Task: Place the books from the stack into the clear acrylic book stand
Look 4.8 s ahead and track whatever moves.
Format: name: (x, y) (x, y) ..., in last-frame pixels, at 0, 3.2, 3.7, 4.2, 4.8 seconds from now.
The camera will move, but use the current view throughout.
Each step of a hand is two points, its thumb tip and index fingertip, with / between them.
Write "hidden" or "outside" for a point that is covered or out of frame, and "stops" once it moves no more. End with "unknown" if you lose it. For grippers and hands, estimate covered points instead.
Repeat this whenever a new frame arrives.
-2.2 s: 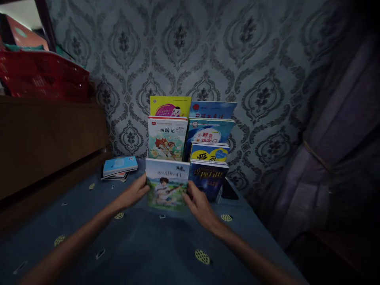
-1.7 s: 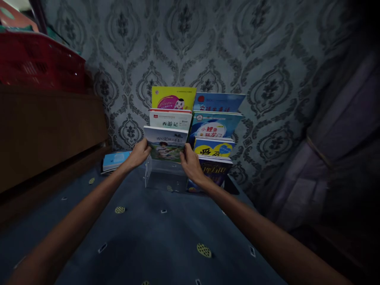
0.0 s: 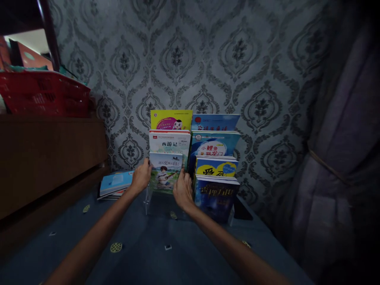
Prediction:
light blue book with girl on front cover: (116, 182) hidden (119, 181) (114, 202) (115, 242)

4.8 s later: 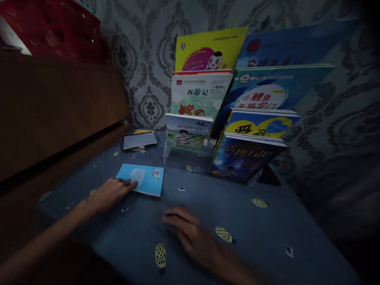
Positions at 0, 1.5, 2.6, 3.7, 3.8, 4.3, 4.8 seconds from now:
light blue book with girl on front cover: (140, 179) (198, 214) (200, 214) (202, 206) stops
left hand: (122, 191)/(138, 185) (189, 193)/(191, 187) (214, 207)/(219, 197) (227, 219)/(241, 220) (229, 228)/(244, 231) (218, 221)/(232, 217) (169, 187)/(179, 183)
right hand: (177, 225)/(160, 221) (234, 217)/(222, 198) (222, 248)/(218, 207) (219, 240)/(238, 192) (219, 240)/(237, 192) (220, 239)/(234, 194) (221, 237)/(218, 203)

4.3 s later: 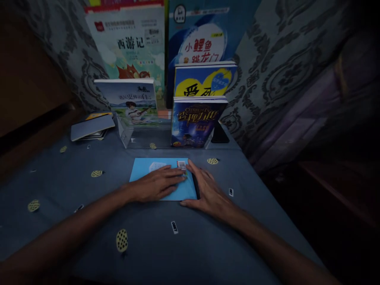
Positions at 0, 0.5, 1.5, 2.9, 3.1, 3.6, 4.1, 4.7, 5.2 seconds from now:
light blue book with girl on front cover: (162, 178) (162, 179) (161, 179) (162, 185) (163, 185) (163, 184) (151, 184) stops
left hand: (176, 188)/(189, 180) (129, 170)/(140, 163) (138, 203)/(146, 181) (165, 186)/(163, 172) (171, 184)/(170, 169) (170, 182)/(169, 168) (178, 185)/(171, 174) (177, 181)/(172, 178) (177, 182)/(173, 179)
right hand: (180, 202)/(188, 159) (181, 200)/(179, 171) (179, 201)/(178, 171) (194, 171)/(185, 154) (195, 170)/(186, 154) (196, 168)/(189, 150) (199, 170)/(190, 155) (202, 172)/(192, 156) (201, 175)/(189, 159)

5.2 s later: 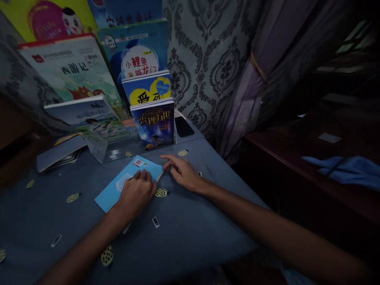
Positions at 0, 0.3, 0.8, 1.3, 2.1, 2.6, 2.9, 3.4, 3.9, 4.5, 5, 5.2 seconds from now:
light blue book with girl on front cover: (129, 189) (130, 190) (131, 182) (134, 178) stops
left hand: (153, 181)/(150, 179) (154, 181)/(150, 176) (144, 172)/(144, 164) (143, 170)/(145, 163) (150, 201)/(155, 191) (149, 199)/(154, 193) (150, 200)/(153, 192) (145, 181)/(151, 175) (145, 160)/(150, 155) (123, 165)/(127, 160) stops
right hand: (171, 168)/(157, 157) (168, 172)/(155, 161) (155, 164)/(147, 158) (150, 161)/(144, 156) (151, 171)/(145, 168) (152, 185)/(143, 183) (151, 196)/(143, 180) (152, 199)/(146, 166) (153, 200)/(147, 178) (139, 180)/(136, 165) (145, 179)/(140, 168) (149, 194)/(142, 183)

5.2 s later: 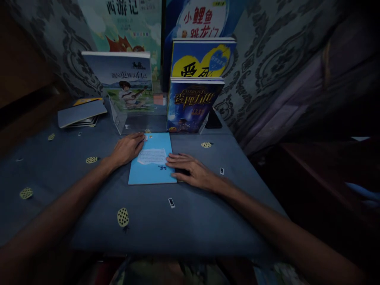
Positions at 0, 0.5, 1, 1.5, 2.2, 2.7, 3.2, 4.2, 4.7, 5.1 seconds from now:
light blue book with girl on front cover: (152, 158) (153, 158) (154, 158) (155, 176) (162, 227) (164, 150) (164, 168) (164, 159) stops
left hand: (143, 143)/(146, 137) (144, 156)/(147, 149) (146, 189)/(153, 168) (142, 217)/(149, 184) (133, 283)/(148, 242) (140, 158)/(140, 149) (145, 166)/(148, 158) (148, 148)/(150, 143) (152, 144)/(156, 138) (155, 143)/(160, 138)
right hand: (170, 176)/(163, 164) (174, 187)/(165, 179) (173, 187)/(164, 170) (177, 220)/(167, 186) (198, 251)/(180, 234) (188, 167)/(181, 168) (185, 170)/(180, 169) (177, 152)/(172, 148) (168, 144)/(166, 136) (179, 141)/(173, 135)

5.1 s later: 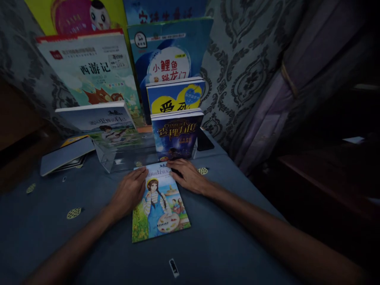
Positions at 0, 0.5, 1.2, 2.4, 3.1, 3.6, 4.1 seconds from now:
left hand: (145, 180)/(150, 172) (160, 178)/(173, 171) (181, 234)/(192, 222) (180, 230)/(185, 216) (168, 179)/(173, 171) (139, 179)/(142, 171) (138, 179)/(141, 171)
right hand: (170, 172)/(164, 165) (174, 168)/(164, 162) (170, 171)/(163, 165) (187, 196)/(175, 192) (185, 198)/(173, 196) (180, 195)/(170, 192) (163, 181)/(159, 171)

